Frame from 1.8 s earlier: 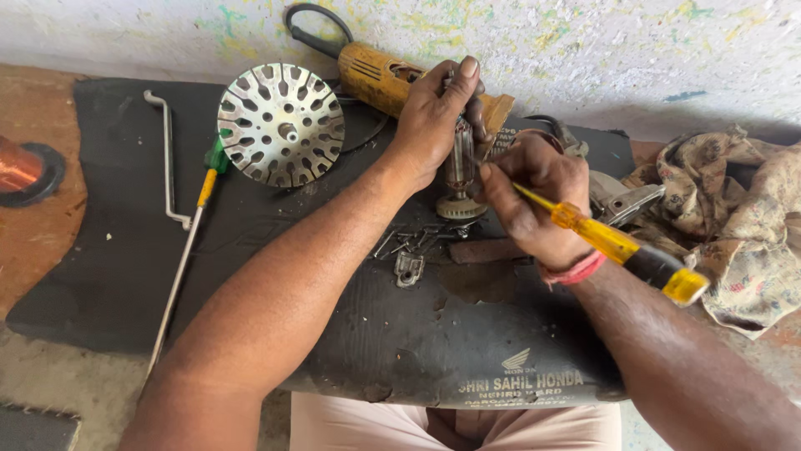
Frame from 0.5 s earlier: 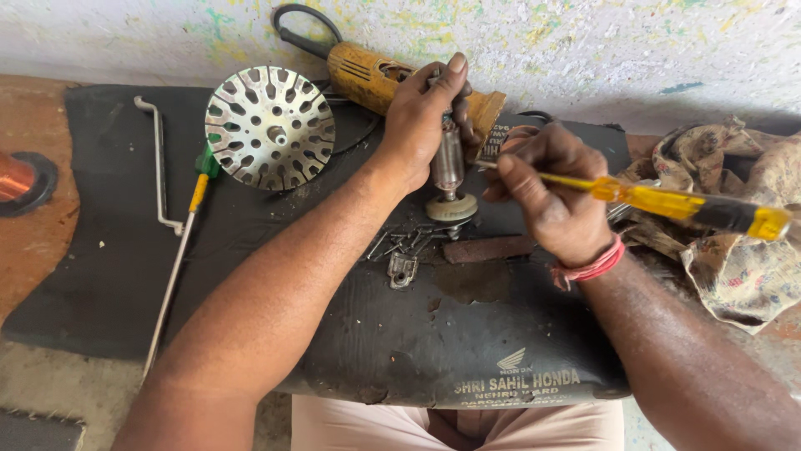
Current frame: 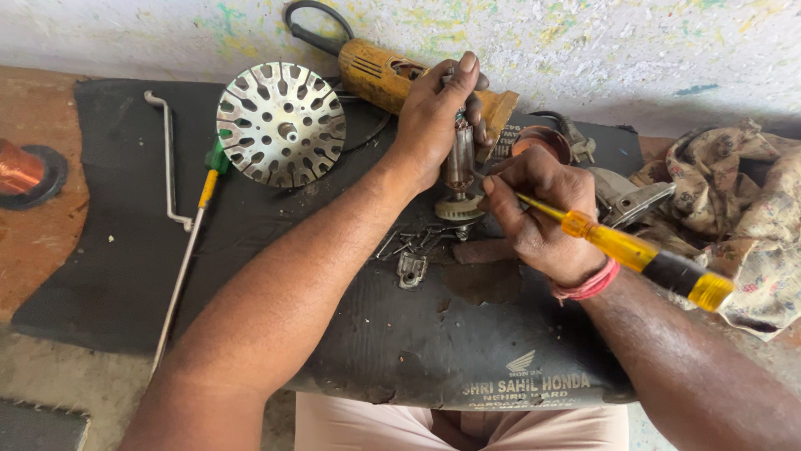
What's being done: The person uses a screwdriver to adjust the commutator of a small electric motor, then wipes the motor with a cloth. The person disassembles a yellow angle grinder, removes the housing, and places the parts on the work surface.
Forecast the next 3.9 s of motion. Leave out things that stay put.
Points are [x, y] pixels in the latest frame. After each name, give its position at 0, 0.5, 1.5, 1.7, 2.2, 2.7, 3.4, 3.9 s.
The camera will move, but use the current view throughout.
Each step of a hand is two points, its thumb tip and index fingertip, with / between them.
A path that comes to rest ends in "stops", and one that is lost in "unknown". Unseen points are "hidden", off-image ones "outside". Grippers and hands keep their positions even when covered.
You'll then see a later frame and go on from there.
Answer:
yellow and black screwdriver: [598, 236] [590, 235] [567, 249] [557, 238] [563, 232] [649, 205] [575, 252] [586, 224]
left hand: [468, 61]/[483, 87] [461, 63]/[487, 89] [465, 65]/[484, 91] [466, 60]/[485, 87] [466, 61]/[484, 88] [468, 63]/[485, 89] [479, 90]/[487, 90] [472, 60]/[482, 98]
right hand: [489, 184]/[502, 190] [484, 180]/[500, 188] [481, 181]/[497, 178] [478, 162]/[494, 162] [480, 157]/[497, 160] [522, 158]/[528, 168] [486, 190]/[502, 187] [484, 156]/[502, 165]

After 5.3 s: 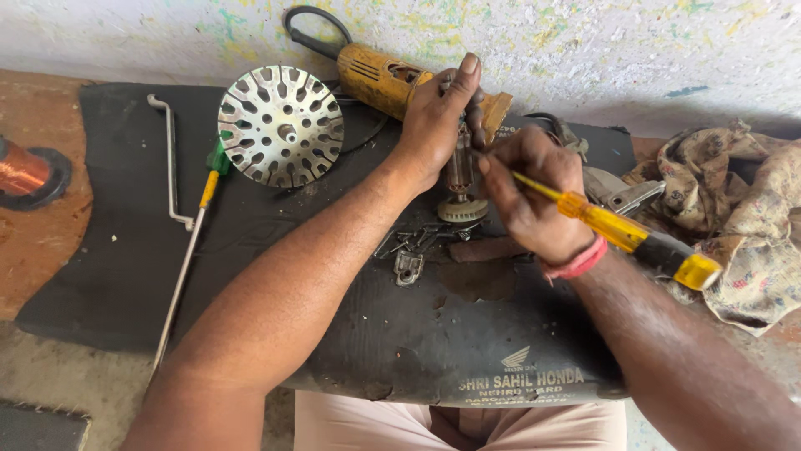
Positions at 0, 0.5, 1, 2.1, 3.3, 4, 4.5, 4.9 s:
yellow and black screwdriver: [591, 215] [578, 224] [642, 194] [580, 234] [561, 243] [574, 217] [565, 220] [601, 225]
right hand: [486, 162]/[499, 167] [469, 197]/[479, 199] [516, 168]/[524, 175] [484, 181]/[494, 180] [482, 171]/[496, 170] [483, 155]/[496, 155] [479, 154]/[490, 155] [490, 200]/[502, 202]

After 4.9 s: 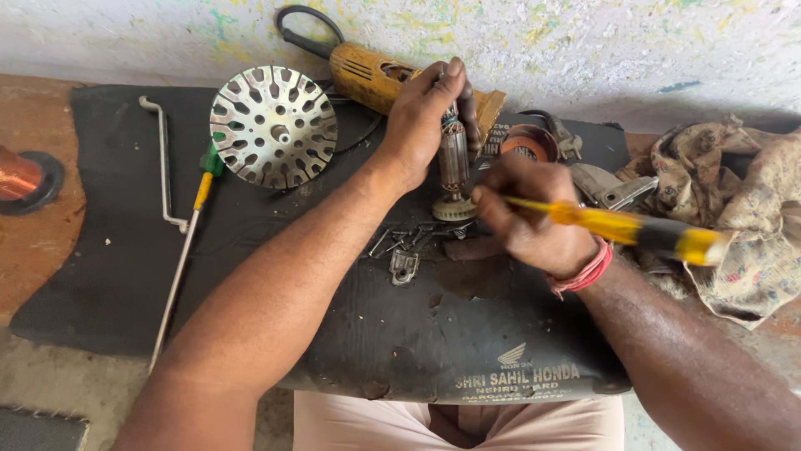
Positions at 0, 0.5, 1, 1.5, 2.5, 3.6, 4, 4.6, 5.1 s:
yellow and black screwdriver: [591, 219] [607, 208] [577, 234] [557, 241] [563, 248] [607, 206] [568, 240] [563, 218] [566, 216]
left hand: [455, 70]/[466, 99] [452, 59]/[468, 84] [444, 58]/[473, 90] [441, 59]/[463, 92] [446, 60]/[462, 94] [467, 71]/[466, 93] [476, 88]/[466, 83] [463, 69]/[467, 86] [462, 68]/[466, 87]
right hand: [481, 196]/[493, 198] [491, 178]/[494, 180] [477, 181]/[490, 186] [468, 186]/[481, 188] [471, 194]/[481, 193] [491, 174]/[499, 177] [478, 188]/[489, 186] [473, 156]/[484, 161] [475, 157]/[483, 161]

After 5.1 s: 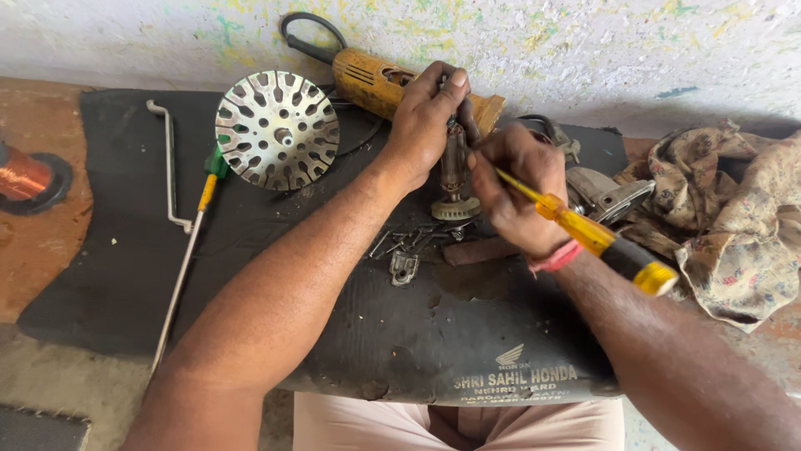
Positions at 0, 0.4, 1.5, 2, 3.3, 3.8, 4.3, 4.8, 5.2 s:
yellow and black screwdriver: [563, 218] [560, 219] [604, 208] [597, 209] [567, 205] [610, 197] [566, 234] [573, 207] [568, 219]
right hand: [474, 160]/[481, 164] [473, 155]/[484, 160] [486, 178]/[495, 184] [484, 183]/[494, 186] [472, 150]/[481, 153] [493, 169]/[495, 175] [474, 186]/[482, 188] [476, 150]/[483, 152] [472, 187]/[483, 192]

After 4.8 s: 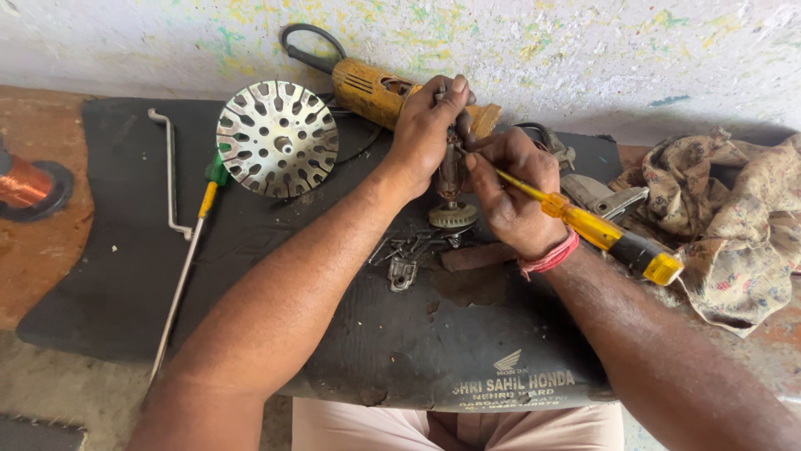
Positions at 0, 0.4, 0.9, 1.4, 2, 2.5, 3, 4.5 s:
yellow and black screwdriver: [569, 214] [565, 226] [584, 226] [573, 231] [579, 218] [576, 215] [598, 204] [578, 234]
right hand: [473, 159]/[481, 160] [471, 195]/[481, 200] [474, 191]/[483, 193] [473, 190]/[481, 191] [475, 187]/[485, 190] [469, 188]/[478, 194] [481, 188]/[496, 186] [480, 208]/[486, 205]

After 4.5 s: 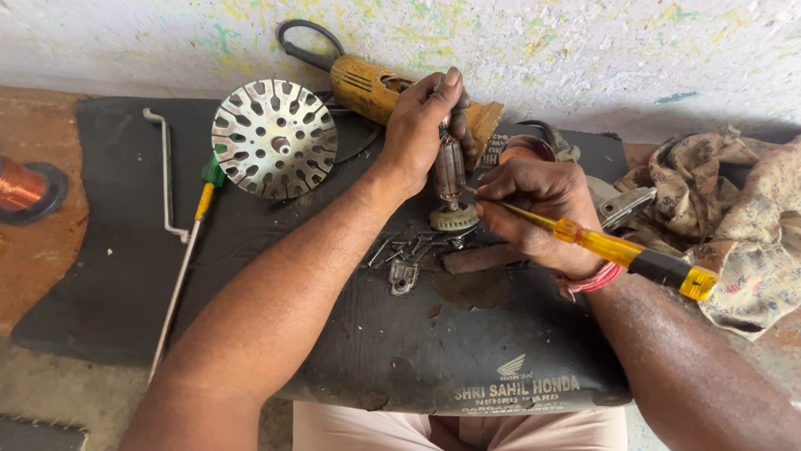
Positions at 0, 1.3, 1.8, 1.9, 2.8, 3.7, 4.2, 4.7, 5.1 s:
yellow and black screwdriver: [586, 238] [584, 234] [583, 232] [579, 223] [573, 223] [582, 247] [560, 250] [559, 241] [556, 235]
left hand: [450, 75]/[463, 107] [459, 82]/[465, 107] [461, 83]/[465, 108] [461, 82]/[467, 107] [463, 87]/[463, 101] [463, 81]/[473, 106] stops
right hand: [484, 210]/[490, 207] [479, 197]/[484, 194] [478, 193]/[483, 189] [475, 175]/[483, 172] [480, 217]/[485, 212] [478, 207]/[487, 202] [473, 193]/[482, 192] [472, 185]/[481, 182] [471, 174]/[483, 169]

